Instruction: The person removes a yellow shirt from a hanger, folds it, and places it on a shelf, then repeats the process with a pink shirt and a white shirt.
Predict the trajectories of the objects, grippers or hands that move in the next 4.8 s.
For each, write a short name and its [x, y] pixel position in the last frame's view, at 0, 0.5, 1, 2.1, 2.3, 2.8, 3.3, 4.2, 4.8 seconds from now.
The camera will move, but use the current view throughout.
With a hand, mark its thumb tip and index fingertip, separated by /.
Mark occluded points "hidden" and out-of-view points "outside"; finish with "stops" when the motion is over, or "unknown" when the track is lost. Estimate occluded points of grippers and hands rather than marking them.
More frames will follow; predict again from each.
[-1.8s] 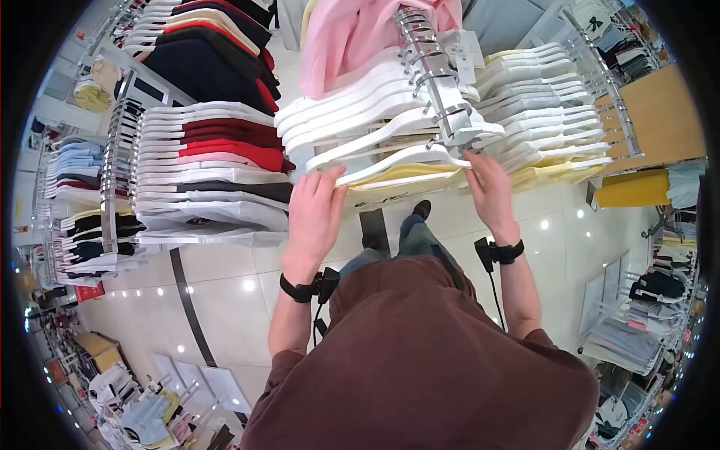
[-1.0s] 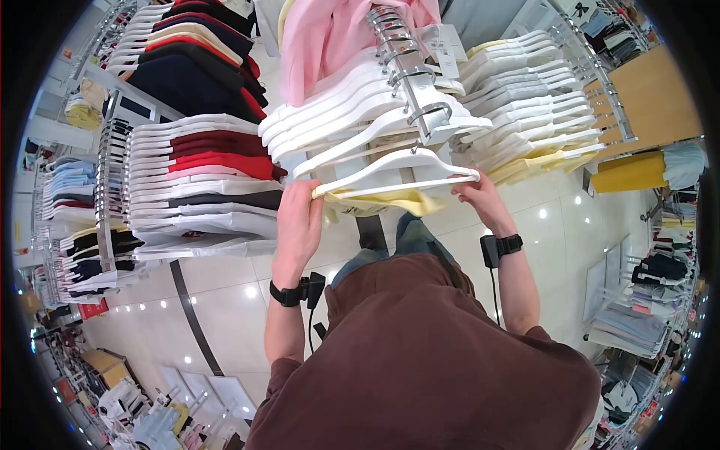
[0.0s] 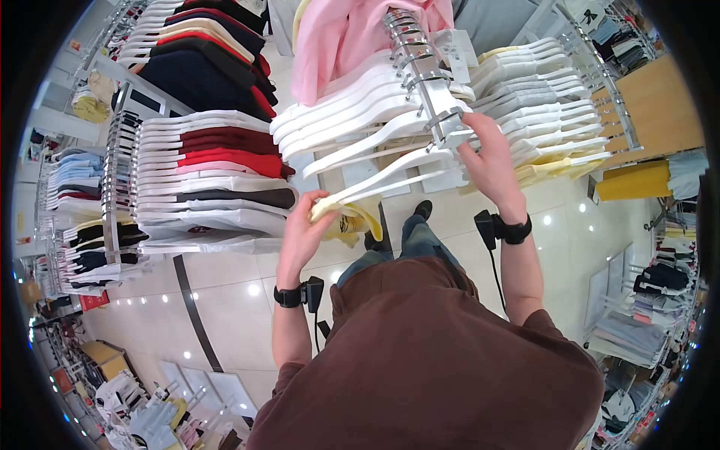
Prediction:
pale yellow printed T-shirt: [351, 222] [341, 243] [354, 232] [372, 246] [373, 253] [379, 253] [358, 256] [360, 240] [361, 235]
white hanger: [399, 169] [409, 155] stops
white hanger: [391, 132] [397, 127] [493, 139] [536, 218] [531, 217] [524, 215] [424, 227] [429, 226] [434, 220]
left hand: [333, 210]/[326, 196] [336, 235]/[335, 233] [340, 239]/[349, 224] [376, 279]/[376, 257] [375, 288]/[373, 265] [367, 310]/[362, 283] [321, 270]/[307, 239] [305, 235]/[310, 231] [291, 234]/[298, 230]
right hand: [463, 132]/[465, 115] [446, 137]/[442, 119] [549, 160]/[554, 150] [530, 188]/[511, 214] [512, 192]/[496, 218] [488, 197]/[474, 217] [460, 208]/[461, 213] [479, 198]/[483, 217] [486, 195]/[490, 216]

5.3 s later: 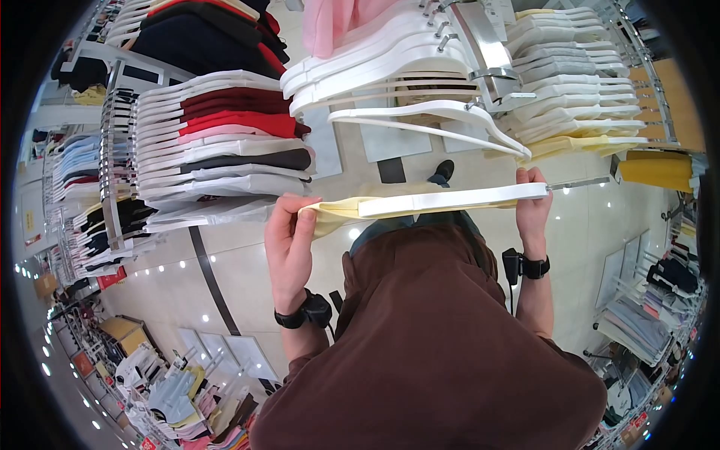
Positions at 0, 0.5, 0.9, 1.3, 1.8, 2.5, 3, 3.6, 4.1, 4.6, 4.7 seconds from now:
pale yellow printed T-shirt: [377, 215] [390, 219] [434, 186] [427, 178] [445, 184] [514, 192] [457, 133] [403, 126] [399, 119] stops
white hanger: [436, 115] [436, 115] [436, 115] [436, 115] [436, 115] [431, 155] [438, 166] [434, 142] [443, 136] stops
white hanger: [464, 199] [462, 204] [467, 198] [459, 191] [474, 196] [526, 176] [451, 111] [431, 86] [422, 76] [415, 75] [415, 75]
left hand: [311, 207]/[319, 204] [340, 218]/[346, 211] [373, 220]/[378, 204] [374, 213]/[374, 191] [393, 135]/[387, 103] [412, 151]/[429, 130] [414, 170]/[431, 136] [405, 164]/[405, 142] [403, 165]/[401, 144] [376, 179]/[366, 153] [370, 188]/[360, 162]
right hand: [520, 169]/[524, 193] [511, 173]/[515, 193] [489, 175]/[507, 190] [486, 179]/[505, 188] [507, 202]/[511, 196] [558, 189]/[560, 179] [505, 120]/[507, 97] [469, 97]/[468, 71] [461, 84]/[454, 63] outside unknown

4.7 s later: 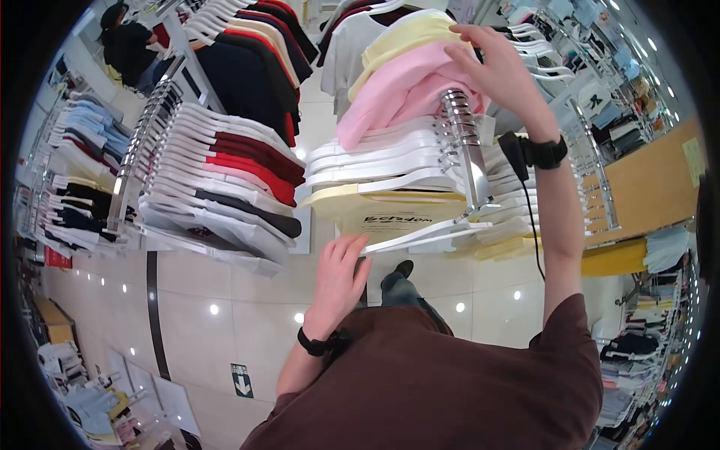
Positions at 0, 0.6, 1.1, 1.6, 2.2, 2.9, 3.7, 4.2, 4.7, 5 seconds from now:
white hanger: [425, 234] [425, 239] [427, 235] [427, 233] [419, 209] stops
pale yellow T-shirt with tag: [405, 34] [379, 51] [424, 20] [558, 5] [545, 340] [444, 293] [476, 324] [489, 340] [509, 330] [506, 337]
left hand: [368, 260]/[365, 239] [359, 273]/[356, 253] [368, 274]/[366, 249] [369, 280]/[364, 253] [454, 361]/[483, 334] [461, 314]/[461, 286] [433, 332]/[435, 316] [432, 351]/[427, 345] [429, 349]/[426, 349] [404, 343]/[398, 338]
right hand: [450, 53]/[456, 29] [404, 27]/[408, 29] outside unknown

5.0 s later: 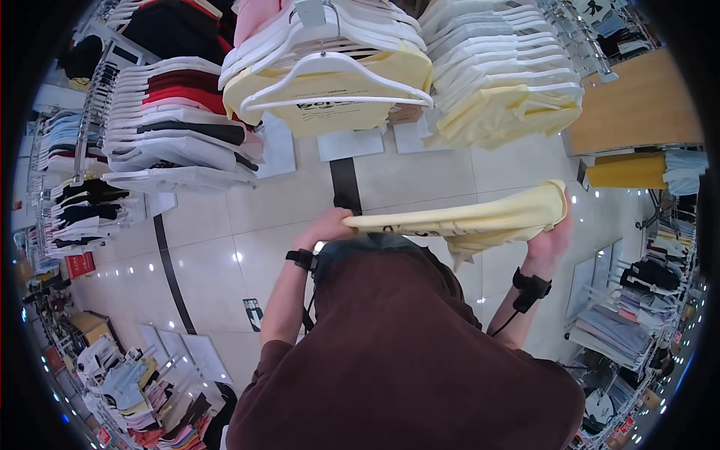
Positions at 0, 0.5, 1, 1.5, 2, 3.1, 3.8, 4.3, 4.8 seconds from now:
pale yellow T-shirt with tag: [478, 219] [371, 198] [434, 213] [440, 220] [418, 210] [368, 206] [399, 222] [408, 219] [415, 224]
left hand: [357, 234]/[353, 230] [416, 252]/[421, 216] [379, 217]/[391, 192] [411, 236]/[415, 200] [386, 221]/[383, 187] [398, 235]/[405, 221] [379, 231]/[380, 222] [388, 230]/[389, 216] [389, 239]/[396, 226]
right hand: [565, 193]/[553, 181] [405, 249]/[403, 194] [461, 194]/[431, 183] [500, 211]/[453, 184] [462, 230]/[437, 188] [419, 227]/[419, 190] [407, 232]/[395, 224] [409, 225]/[406, 227] [421, 220]/[411, 218]

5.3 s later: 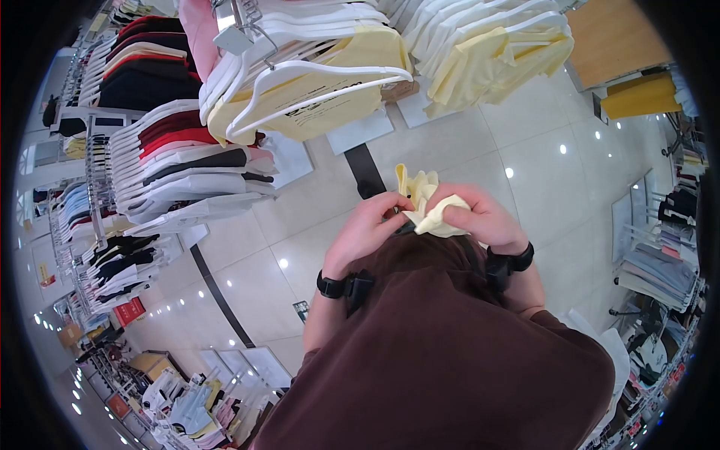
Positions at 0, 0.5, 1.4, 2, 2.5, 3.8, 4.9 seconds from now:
pale yellow T-shirt with tag: [430, 209] [433, 212] [413, 194] [393, 174] [342, 147] [241, 163] [269, 175]
white hanger: hidden hidden hidden hidden hidden [257, 55] [258, 33]
left hand: [406, 217]/[409, 209] [395, 214]/[396, 209] [383, 212]/[381, 209] [363, 220]/[372, 217] [321, 180]/[325, 176] [263, 158]/[267, 153] [267, 176]/[269, 169]
right hand: [437, 212]/[422, 215] [497, 203]/[465, 214] [485, 171]/[455, 194] [464, 134]/[439, 157] [381, 90]/[382, 141] [306, 15]/[304, 12] [306, 27]/[312, 19]

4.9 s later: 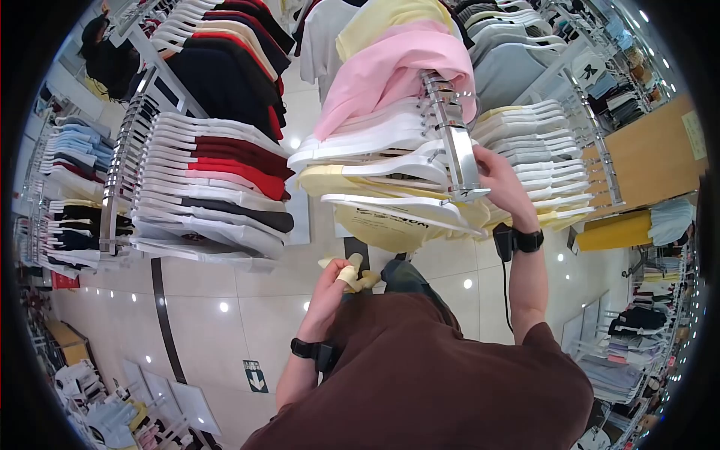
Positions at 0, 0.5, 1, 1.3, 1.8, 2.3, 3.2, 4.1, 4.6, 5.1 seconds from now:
pale yellow T-shirt with tag: [353, 273] [340, 265] [372, 262] [381, 259] [390, 251] [358, 279] [380, 255] [392, 252] [385, 259] [391, 270]
white hanger: [411, 139] [509, 180] [570, 259] [534, 260] [526, 251] [432, 258] [402, 262] [420, 263] [430, 258] [406, 261]
left hand: [351, 274]/[354, 267] [345, 265]/[347, 263] [376, 264]/[374, 267] [386, 246]/[390, 253] [397, 272]/[411, 233] [307, 290]/[329, 235] [347, 263]/[345, 256] [361, 273]/[360, 253] [361, 273]/[360, 256] [350, 275]/[344, 264]
right hand: [463, 173]/[461, 162] [560, 207]/[565, 198] [573, 242]/[560, 244] [520, 238]/[512, 253] [494, 235]/[480, 248] [473, 238]/[462, 247] [425, 254]/[428, 256] [436, 254]/[440, 253] [453, 246]/[457, 245] [441, 276]/[448, 251]

